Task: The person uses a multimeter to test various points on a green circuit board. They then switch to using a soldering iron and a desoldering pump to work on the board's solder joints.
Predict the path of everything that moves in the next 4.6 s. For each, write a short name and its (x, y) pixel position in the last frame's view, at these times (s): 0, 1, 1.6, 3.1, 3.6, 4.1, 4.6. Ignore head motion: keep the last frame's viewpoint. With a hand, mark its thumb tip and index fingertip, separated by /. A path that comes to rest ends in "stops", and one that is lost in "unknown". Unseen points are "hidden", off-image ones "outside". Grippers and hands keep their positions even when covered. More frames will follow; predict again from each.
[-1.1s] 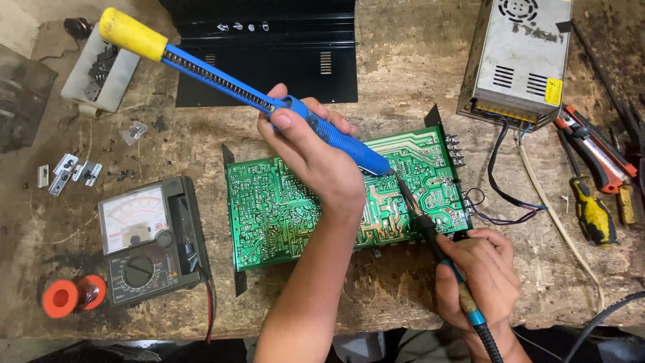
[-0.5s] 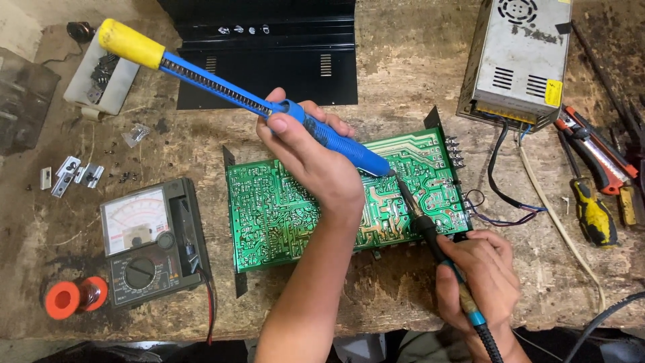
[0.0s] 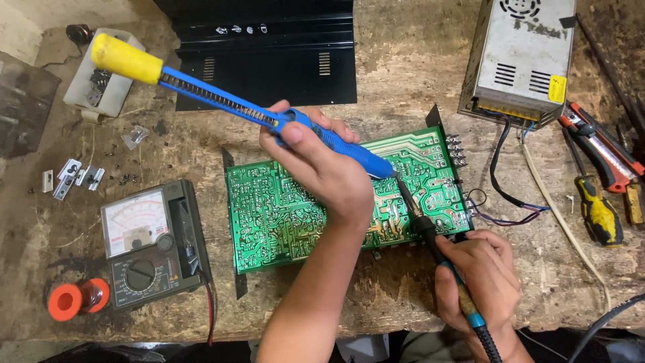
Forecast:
blue and yellow desoldering pump: (274, 120) outside (361, 292) (266, 115) (273, 115) (267, 127) (222, 126)
black and teal soldering iron: (440, 254) (476, 323) (519, 233) (461, 234) (454, 237) (453, 237) (484, 241)
left hand: (284, 129)/(291, 106) outside outside/(370, 278) (260, 131)/(273, 96) (266, 131)/(279, 96) (279, 130)/(291, 115) (207, 149)/(247, 98)
right hand: (445, 267)/(440, 248) outside/(463, 346) (525, 261)/(525, 225) (466, 243)/(462, 229) (459, 247)/(459, 237) (459, 248)/(455, 236) (494, 256)/(489, 231)

